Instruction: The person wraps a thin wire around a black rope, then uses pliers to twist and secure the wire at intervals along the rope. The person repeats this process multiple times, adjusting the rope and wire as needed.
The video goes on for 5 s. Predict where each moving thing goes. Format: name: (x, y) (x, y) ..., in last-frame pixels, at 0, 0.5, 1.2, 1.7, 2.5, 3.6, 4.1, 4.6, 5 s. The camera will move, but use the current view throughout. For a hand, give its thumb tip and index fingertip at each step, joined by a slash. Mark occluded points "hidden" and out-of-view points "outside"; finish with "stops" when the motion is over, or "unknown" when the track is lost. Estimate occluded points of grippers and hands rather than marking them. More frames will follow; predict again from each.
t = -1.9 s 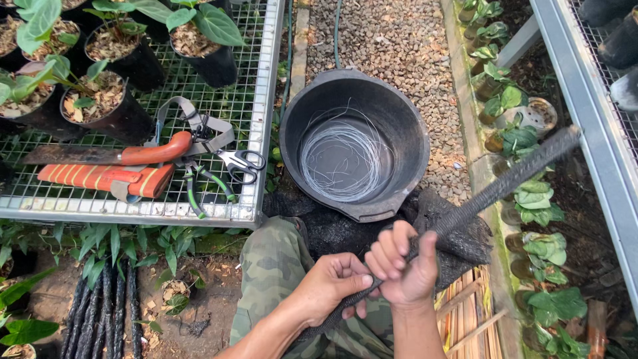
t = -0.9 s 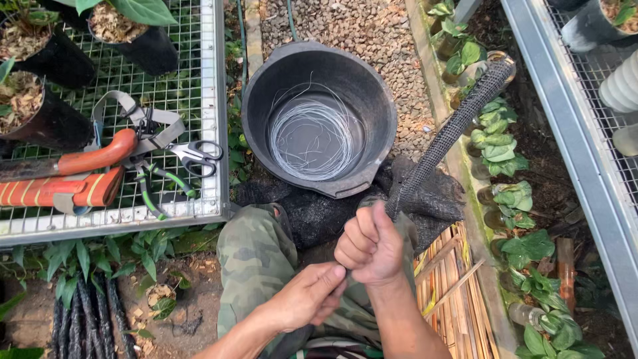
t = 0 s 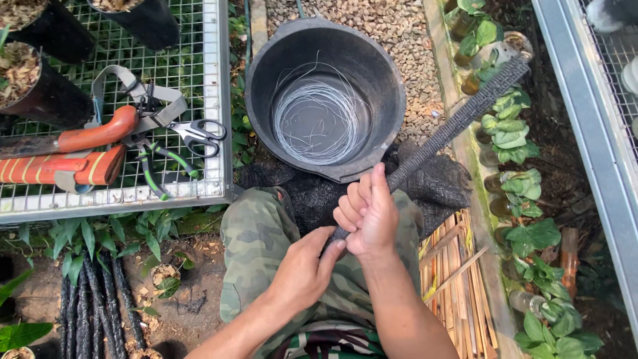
black mesh-wrapped rope pole: (359, 215) (351, 217) (334, 225) (337, 179) (292, 117) (296, 120) (300, 119) (299, 121) (286, 134)
short piece of thin wire: hidden hidden hidden hidden hidden (388, 100) (410, 72) (404, 112) hidden
left hand: (341, 242)/(338, 231) (337, 235)/(335, 254) (320, 234)/(328, 249) (323, 192)/(330, 207) (289, 116)/(299, 123) (295, 124)/(306, 131) (299, 124)/(310, 130) (296, 124)/(308, 130) (287, 139)/(298, 142)
right hand: (385, 168)/(373, 204) (378, 165)/(364, 198) (332, 229)/(324, 226) (328, 188)/(324, 187) (349, 158)/(351, 163) (380, 121)/(387, 113) (413, 80)/(408, 80) (407, 117)/(409, 114) (355, 108)/(357, 100)

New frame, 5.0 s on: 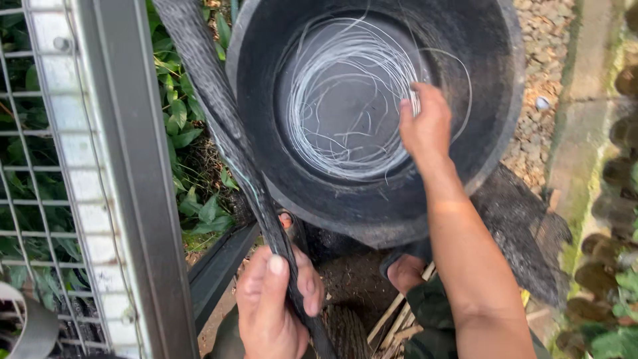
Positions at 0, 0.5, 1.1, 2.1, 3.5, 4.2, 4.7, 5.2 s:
black mesh-wrapped rope pole: (274, 239) (294, 256) outside outside outside outside outside outside
left hand: (275, 260)/(297, 259) (319, 311)/(330, 317) outside outside outside outside outside outside
right hand: (407, 100)/(414, 86) (378, 39)/(384, 29) outside outside outside outside outside outside

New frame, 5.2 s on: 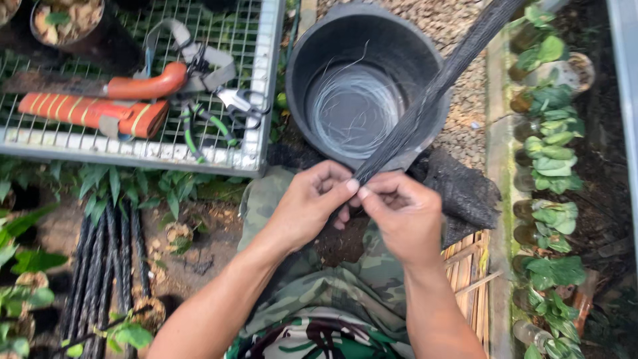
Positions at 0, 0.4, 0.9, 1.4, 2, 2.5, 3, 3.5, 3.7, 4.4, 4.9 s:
black mesh-wrapped rope pole: (361, 177) (334, 139) (319, 148) (313, 159) (301, 170) (264, 194) (233, 234) (200, 264) (198, 249) (185, 244) (229, 206)
green and black pliers: (199, 122) (199, 122) (199, 122) (199, 122) (199, 122) (199, 122) (199, 122) (199, 122) (199, 122) (261, 165) (279, 277)
short piece of thin wire: (359, 186) (335, 148) (320, 157) (313, 170) (301, 180) (276, 210) (238, 263) (209, 276) (211, 261) (204, 256) (242, 215)
left hand: (355, 181)/(356, 184) (327, 149)/(332, 155) (313, 157)/(319, 166) (308, 170)/(315, 178) (297, 180)/(303, 186) (260, 209)/(263, 210) (227, 250)/(229, 249) (200, 277)/(205, 276) (196, 265)/(205, 265) (187, 257)/(193, 262) (231, 215)/(235, 224)
right hand: (362, 192)/(364, 188) (340, 155)/(348, 150) (325, 163)/(323, 162) (318, 176)/(320, 174) (307, 185)/(312, 188) (300, 218)/(292, 214) (288, 273)/(281, 271) (263, 269)/(261, 259) (221, 166)/(225, 143) (258, 168)/(271, 170) (292, 297)/(281, 292)

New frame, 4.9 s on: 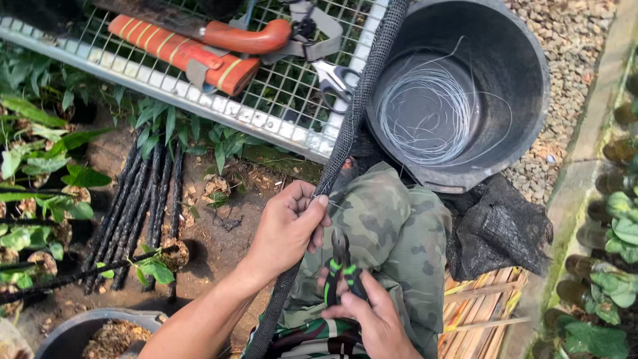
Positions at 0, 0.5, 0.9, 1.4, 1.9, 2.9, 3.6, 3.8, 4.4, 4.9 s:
black mesh-wrapped rope pole: (323, 189) (357, 192) (359, 191) (359, 191) (361, 193) (358, 198) (361, 201) (342, 190) (368, 179) (406, 193)
green and black pliers: (342, 272) (368, 249) (373, 245) (375, 243) (377, 244) (372, 247) (374, 249) (373, 253) (446, 285) (470, 240)
short piece of thin wire: (333, 202) (363, 202) (363, 201) (363, 200) (365, 201) (361, 206) (362, 208) (345, 202) (371, 197) (411, 208)
left hand: (324, 199)/(323, 208) (360, 200)/(356, 203) (361, 201)/(358, 203) (362, 201)/(358, 202) (364, 202)/(359, 201) (359, 208)/(354, 200) (357, 213)/(352, 203) (348, 203)/(344, 201) (363, 191)/(364, 200) (403, 205)/(392, 217)
right hand: (349, 295)/(337, 285) (362, 266)/(351, 255) (363, 263)/(353, 259) (364, 259)/(352, 255) (365, 259)/(352, 257) (362, 261)/(345, 253) (351, 260)/(344, 262) (350, 260)/(343, 264) (413, 290)/(421, 246) (471, 236)/(493, 194)

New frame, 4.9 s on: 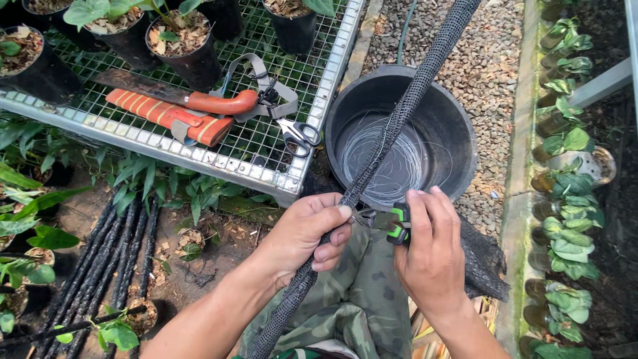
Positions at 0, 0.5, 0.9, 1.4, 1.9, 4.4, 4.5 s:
black mesh-wrapped rope pole: (349, 200) (354, 203) (349, 193) (337, 210) (333, 223) (357, 264) (357, 269)
green and black pliers: (395, 222) (398, 222) (382, 230) (361, 259) (362, 267) hidden hidden
short piece of thin wire: (357, 213) (362, 217) (356, 204) (335, 221) (331, 233) hidden hidden
left hand: (348, 211)/(342, 222) (352, 213)/(348, 221) (351, 205)/(355, 209) (335, 223)/(331, 220) (328, 234)/(327, 228) (345, 285)/(341, 275) (345, 290)/(342, 279)
right hand: (411, 233)/(412, 191) (414, 226)/(411, 192) (374, 238)/(385, 218) (351, 289)/(363, 245) (365, 283)/(362, 238) (349, 284)/(338, 277) (349, 290)/(338, 281)

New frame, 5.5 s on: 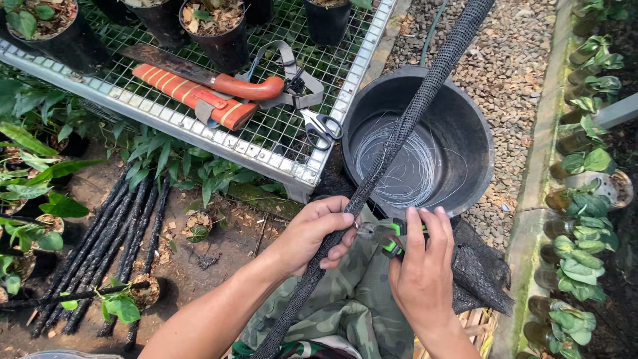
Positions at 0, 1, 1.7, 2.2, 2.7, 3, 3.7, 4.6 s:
black mesh-wrapped rope pole: (354, 206) (365, 199) (367, 200) (366, 198) (366, 198) (361, 195) (349, 202) (359, 214)
green and black pliers: (395, 235) (398, 223) (398, 223) (397, 220) (393, 220) (379, 228) (373, 238) (392, 234)
short piece of thin wire: (359, 223) (370, 212) (370, 213) (370, 211) (370, 209) (366, 205) (357, 210) (367, 229)
left hand: (350, 215)/(353, 222) (361, 208)/(366, 212) (362, 208)/(367, 214) (362, 207)/(368, 213) (362, 207)/(365, 214) (360, 205)/(359, 212) (356, 214)/(353, 211) (361, 234)/(367, 231)
right hand: (401, 251)/(414, 208) (408, 232)/(420, 201) (400, 226)/(416, 201) (403, 228)/(415, 201) (394, 224)/(407, 203) (370, 231)/(382, 215) (362, 247)/(371, 218) (389, 244)/(399, 203)

